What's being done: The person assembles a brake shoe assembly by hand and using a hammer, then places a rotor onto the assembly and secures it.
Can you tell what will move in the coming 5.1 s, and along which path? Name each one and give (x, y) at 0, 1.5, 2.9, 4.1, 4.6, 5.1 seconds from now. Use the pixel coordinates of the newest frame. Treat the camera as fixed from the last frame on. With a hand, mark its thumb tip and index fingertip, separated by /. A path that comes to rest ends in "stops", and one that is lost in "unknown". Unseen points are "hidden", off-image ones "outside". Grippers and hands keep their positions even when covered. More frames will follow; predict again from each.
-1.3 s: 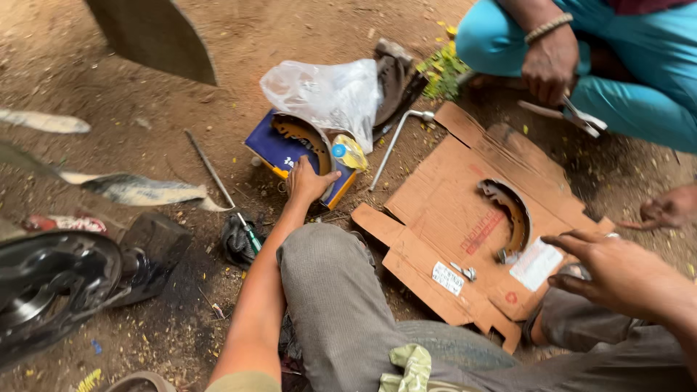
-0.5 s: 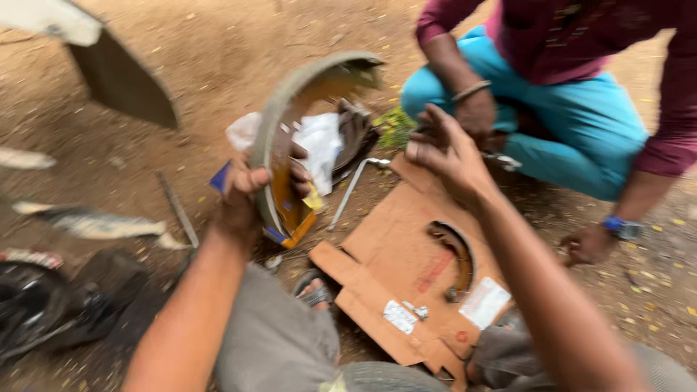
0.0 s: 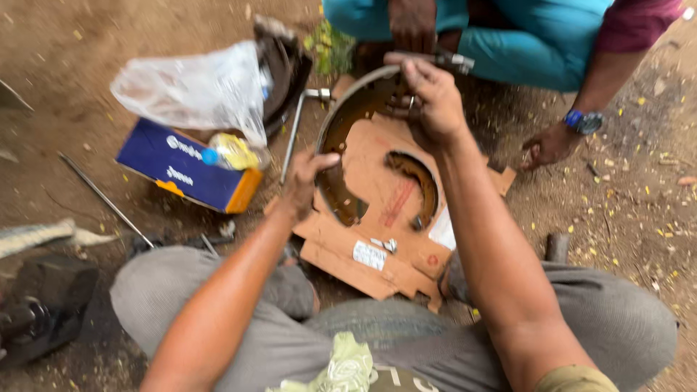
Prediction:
curved brake shoe with amber web and grey lining: (335, 131) (309, 132) (349, 144) (359, 205) (352, 194) (347, 187)
small silver adjuster lever: (386, 245) (423, 155) (404, 148) (381, 195) (372, 192) (370, 189)
left hand: (333, 156)/(340, 157) (309, 112)/(312, 120) (369, 158)/(353, 140) (362, 195)/(349, 188) (350, 198)/(344, 188) (359, 194)/(354, 185)
right hand: (410, 66)/(389, 65) (419, 160)/(418, 158) (394, 154)/(392, 143) (375, 196)/(373, 195) (366, 191)/(366, 192) (365, 192)/(367, 191)

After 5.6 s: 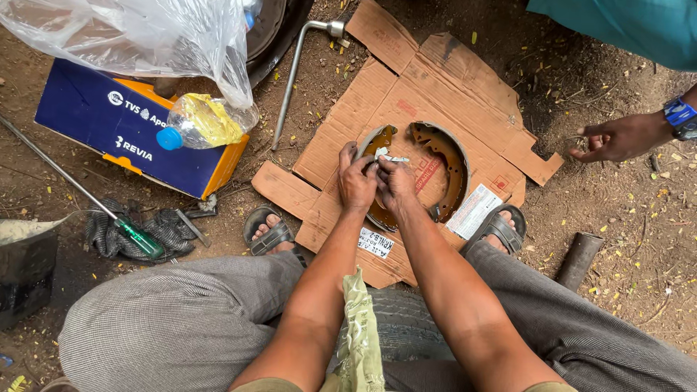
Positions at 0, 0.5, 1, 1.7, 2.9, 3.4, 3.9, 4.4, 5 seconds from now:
curved brake shoe with amber web and grey lining: (365, 166) (361, 172) (364, 184) (351, 181) stops
small silver adjuster lever: (389, 158) (386, 159) (395, 158) (397, 157) (421, 187) (471, 187) (497, 254) outside hidden
small flat dark metal piece: hidden hidden hidden hidden (191, 259) hidden hidden outside (127, 121)
left hand: (375, 167)/(373, 158) (374, 167)/(370, 159) (372, 168)/(368, 158) (159, 236)/(163, 216) (218, 259)/(197, 247) (204, 247)/(205, 248) (200, 384)/(207, 324) outside/(461, 385) (115, 138)/(109, 122)
right hand: (381, 160)/(385, 159) (381, 160)/(378, 159) (386, 157)/(381, 158) (388, 155)/(382, 156) (412, 182)/(406, 187) (467, 179)/(464, 182) outside outside (667, 316)/(688, 254)

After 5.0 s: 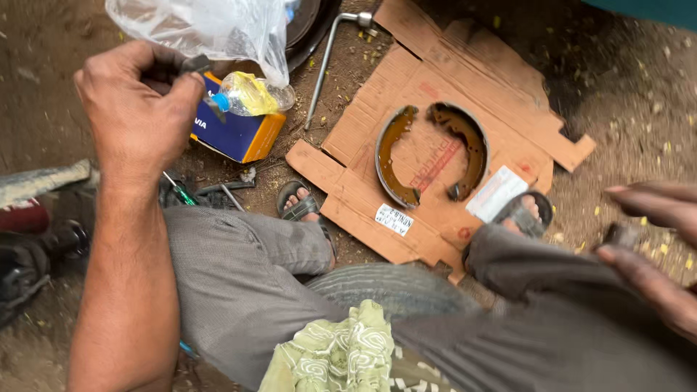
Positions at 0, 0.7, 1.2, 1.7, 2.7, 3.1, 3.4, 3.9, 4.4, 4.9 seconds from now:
small silver adjuster lever: hidden hidden hidden hidden (325, 160) (384, 139) (386, 142) (383, 143) (384, 144) (387, 139)
steel-headed hammer: hidden outside outside outside (506, 98) (509, 116) (501, 103) stops
small flat dark metal piece: (194, 65) (167, 207) hidden hidden hidden hidden hidden hidden hidden hidden
left hand: (186, 76)/(183, 66) (161, 219)/(155, 206) (230, 272)/(219, 261) (229, 275)/(215, 262) (318, 159)/(319, 159) (379, 137)/(379, 136) (384, 143)/(379, 141) (379, 144)/(374, 144) (380, 146)/(374, 144) (366, 148)/(362, 140)
right hand: (620, 242)/(638, 190) (255, 22)/(258, 18) outside outside (511, 150)/(511, 136) (498, 154)/(506, 142) (411, 156)/(405, 133) (390, 141)/(385, 140) (387, 156)/(382, 139) (388, 143)/(388, 137)

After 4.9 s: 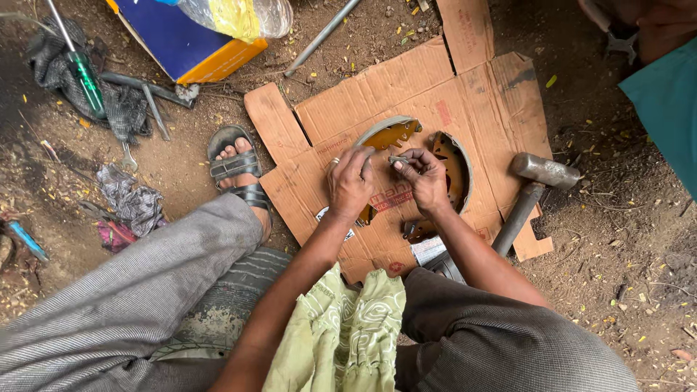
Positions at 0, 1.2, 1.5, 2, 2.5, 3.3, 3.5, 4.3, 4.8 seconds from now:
small silver adjuster lever: (399, 160) (393, 150) (396, 155) (394, 161) (392, 156) (382, 149) (390, 159) (393, 156) (395, 154)
steel-headed hammer: (533, 194) (533, 194) (533, 194) (531, 201) (438, 191) (412, 181) (424, 183) (408, 186) (439, 177)
right hand: (397, 164)/(400, 158) (395, 155)/(399, 144) (418, 164)/(426, 147) (508, 230)/(526, 231) (435, 226)/(450, 215) (416, 217)/(433, 205) (420, 217)/(439, 208) (418, 220)/(436, 209) (432, 214)/(450, 206)

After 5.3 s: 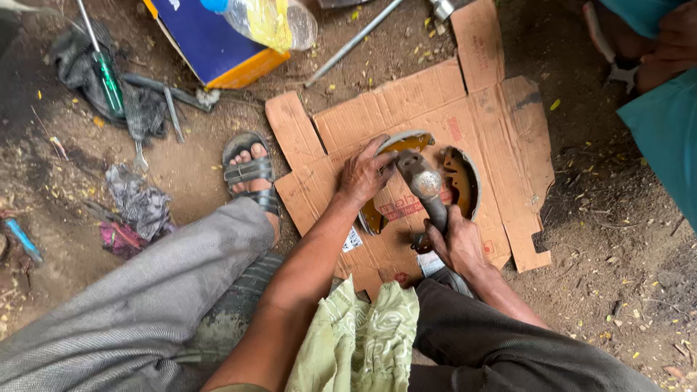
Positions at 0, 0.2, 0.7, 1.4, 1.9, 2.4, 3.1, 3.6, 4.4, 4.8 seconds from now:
steel-headed hammer: (428, 193) (422, 188) (472, 194) (526, 212) stops
right hand: (427, 223)/(445, 218) (428, 222)/(445, 213) (458, 229)/(470, 228) (449, 194)/(458, 178) (396, 168)/(402, 161) (400, 168)/(403, 161) (397, 174)/(398, 163) (397, 171)/(397, 163) (399, 166)/(395, 162) (402, 160)/(407, 157)

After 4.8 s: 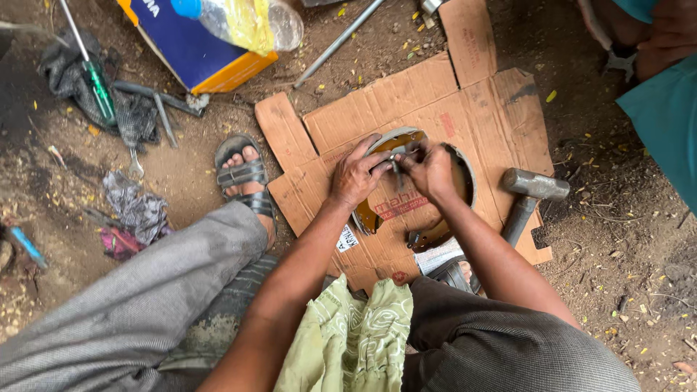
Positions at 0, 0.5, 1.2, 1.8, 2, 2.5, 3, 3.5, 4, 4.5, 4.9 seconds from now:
steel-headed hammer: (526, 206) (526, 206) (521, 207) (524, 208) (524, 208) (524, 208) (524, 208) (524, 208) (526, 211) (427, 192) (422, 192)
right hand: (399, 158)/(405, 154) (402, 157)/(411, 148) (493, 226)/(533, 220) (479, 207)/(497, 200) (400, 178)/(404, 169) (395, 170)/(396, 168) (395, 167)/(393, 167) (430, 175)/(435, 171) (508, 235)/(527, 235) (424, 215)/(440, 206) (417, 210)/(439, 198)

